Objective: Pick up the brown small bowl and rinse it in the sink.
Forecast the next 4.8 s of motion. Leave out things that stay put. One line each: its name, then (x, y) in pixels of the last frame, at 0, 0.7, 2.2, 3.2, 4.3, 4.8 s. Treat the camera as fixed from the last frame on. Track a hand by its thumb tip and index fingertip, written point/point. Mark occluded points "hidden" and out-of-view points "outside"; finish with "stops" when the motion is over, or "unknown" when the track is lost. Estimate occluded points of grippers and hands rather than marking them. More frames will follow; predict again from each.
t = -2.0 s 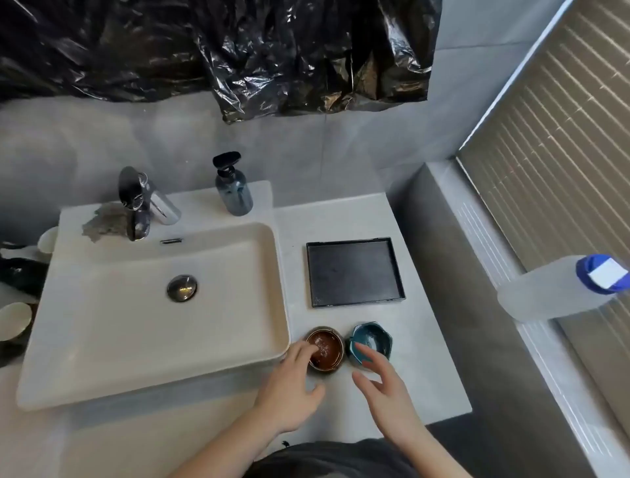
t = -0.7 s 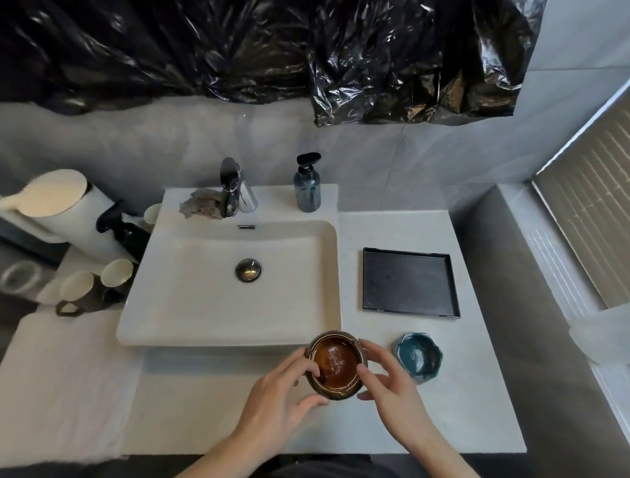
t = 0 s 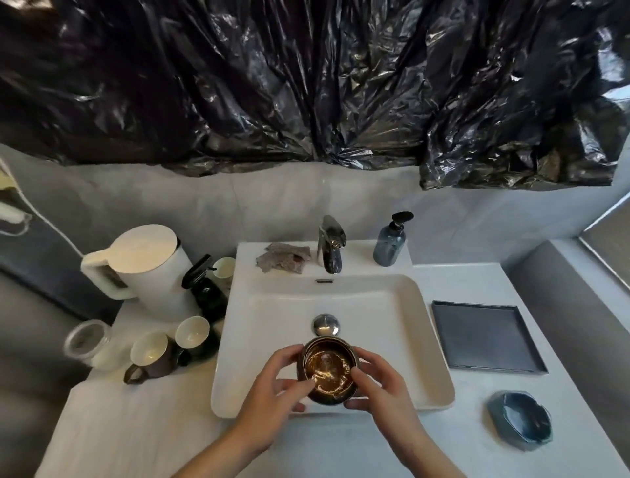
small brown ceramic bowl: (328, 371) (321, 324) (325, 333) (328, 292) stops
left hand: (311, 379)/(305, 347) (301, 319)/(306, 312) (334, 369)/(322, 323) (339, 317)/(319, 280) (343, 320)/(322, 283) (346, 318)/(322, 285)
right hand: (353, 372)/(350, 353) (339, 324)/(335, 313) (346, 330)/(343, 315) (360, 252)/(360, 242) (341, 236)/(340, 225) (356, 277)/(353, 278)

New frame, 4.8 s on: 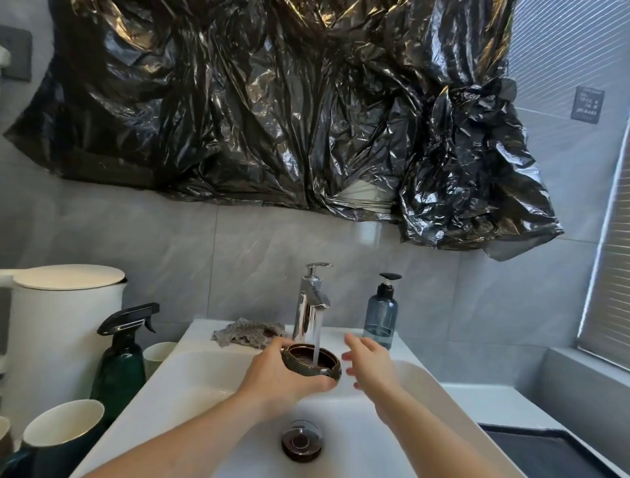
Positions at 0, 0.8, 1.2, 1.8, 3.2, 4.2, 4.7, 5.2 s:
small brown ceramic bowl: (311, 364) (314, 378) (315, 384) (316, 387) (312, 388) (313, 379) (314, 386) (313, 392)
left hand: (339, 384)/(303, 349) (284, 356)/(289, 367) (286, 359)/(289, 379) (285, 365)/(286, 386) (283, 365)/(289, 386) (287, 360)/(296, 348) (286, 358)/(291, 360) (281, 369)/(279, 394)
right hand: (348, 335)/(343, 343) (340, 357)/(336, 368) (342, 364)/(340, 377) (343, 363)/(341, 379) (338, 369)/(337, 374) (338, 368)/(339, 363) (342, 371)/(339, 369) (339, 375)/(335, 373)

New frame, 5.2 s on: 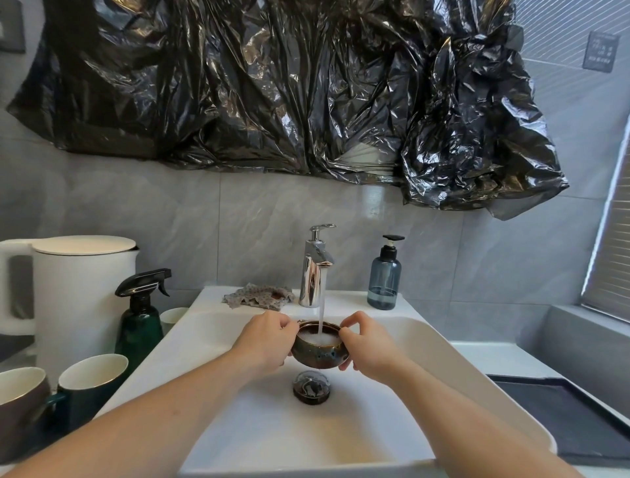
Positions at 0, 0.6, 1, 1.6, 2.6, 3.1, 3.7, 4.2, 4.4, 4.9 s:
left hand: (289, 324)/(288, 345) (290, 323)/(291, 350) (291, 325)/(289, 349) (293, 326)/(295, 350) (301, 316)/(303, 318) (301, 311)/(304, 306) (303, 309)/(305, 303) (298, 323)/(295, 330) (295, 327)/(293, 336) (287, 330)/(285, 350)

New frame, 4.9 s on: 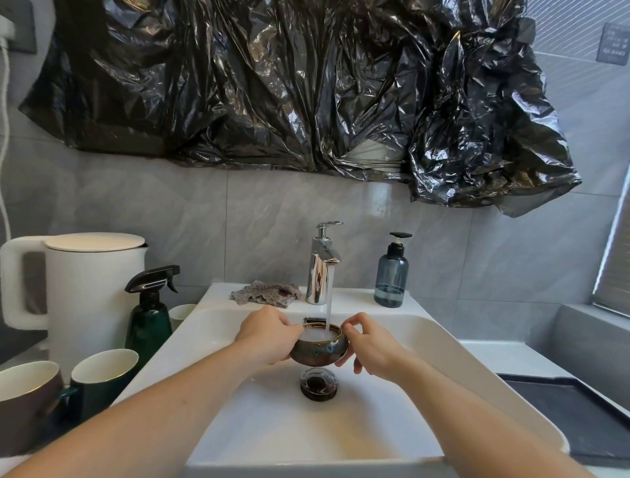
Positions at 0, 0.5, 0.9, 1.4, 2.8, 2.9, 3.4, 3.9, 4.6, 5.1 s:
small brown ceramic bowl: (318, 345) (309, 340) (307, 337) (312, 334) (314, 334) (314, 334) (320, 328) (325, 326) (329, 333) (329, 343)
left hand: (295, 326)/(293, 347) (285, 323)/(283, 342) (285, 321)/(281, 339) (294, 317)/(288, 335) (294, 316)/(296, 329) (292, 316)/(294, 326) (302, 317)/(298, 313) (305, 323)/(302, 311) (312, 342)/(304, 321) (312, 355)/(302, 335)
right hand: (347, 321)/(343, 328) (334, 326)/(337, 325) (323, 330)/(334, 321) (324, 323)/(337, 319) (331, 323)/(333, 324) (330, 323)/(332, 322) (341, 326)/(340, 310) (345, 323)/(340, 301) (349, 322)/(338, 299) (350, 324)/(337, 305)

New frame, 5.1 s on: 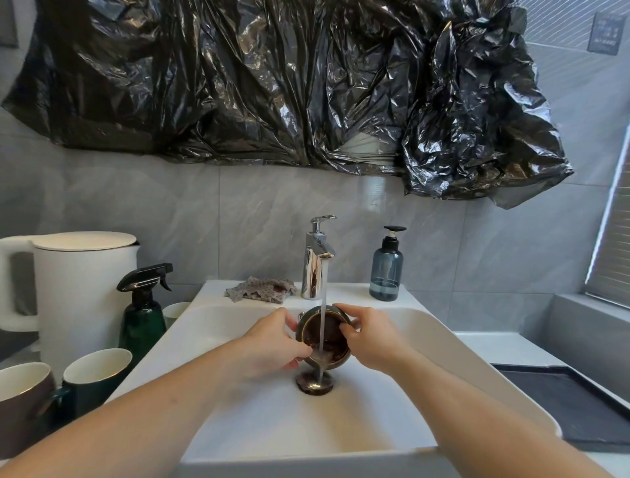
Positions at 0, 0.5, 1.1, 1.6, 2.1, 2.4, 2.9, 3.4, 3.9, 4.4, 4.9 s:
small brown ceramic bowl: (325, 337) (326, 342) (326, 345) (328, 348) (332, 358) (334, 356) (337, 348) (337, 341) (330, 345) (320, 353) (312, 347)
left hand: (308, 350)/(297, 330) (305, 331)/(301, 337) (300, 324)/(299, 346) (297, 334)/(304, 353) (300, 340)/(316, 351) (303, 340)/(320, 349) (304, 344)/(327, 347) (309, 343)/(326, 340) (299, 332)/(310, 340) (300, 329)/(302, 350) (289, 321)/(293, 335)
right hand: (345, 318)/(332, 300) (343, 317)/(340, 311) (349, 321)/(342, 329) (356, 336)/(348, 351) (360, 346)/(360, 362) (360, 343)/(362, 359) (358, 329)/(363, 353) (358, 317)/(366, 338) (355, 326)/(355, 352) (345, 335)/(339, 353) (338, 332)/(330, 340)

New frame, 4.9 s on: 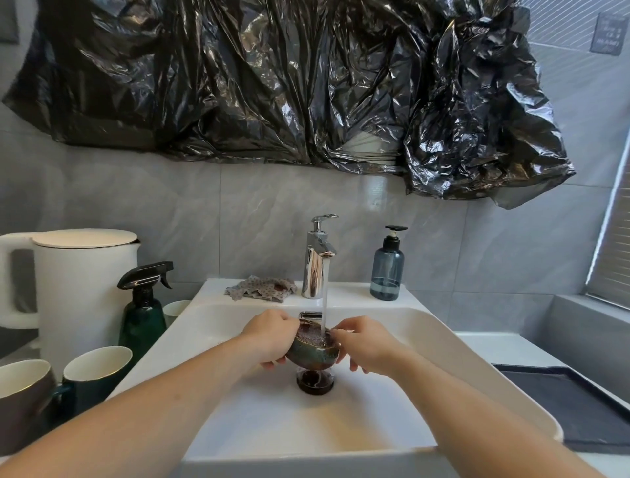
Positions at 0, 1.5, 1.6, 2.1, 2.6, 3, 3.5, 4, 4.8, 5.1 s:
small brown ceramic bowl: (313, 346) (319, 326) (317, 327) (321, 336) (324, 331) (339, 325) (342, 335) (333, 347) (319, 355) (321, 353)
left hand: (290, 320)/(294, 334) (300, 326)/(296, 285) (297, 323)/(297, 288) (300, 334)/(306, 310) (306, 311)/(300, 297) (311, 328)/(322, 309) (318, 346)/(330, 337) (303, 341)/(328, 346) (305, 340)/(309, 349) (308, 331)/(311, 342)
right hand: (339, 332)/(330, 339) (338, 317)/(338, 334) (335, 315)/(336, 336) (339, 320)/(337, 325) (347, 321)/(339, 331) (360, 315)/(356, 329) (362, 322)/(361, 338) (351, 330)/(348, 348) (341, 344)/(337, 360) (332, 330)/(330, 350)

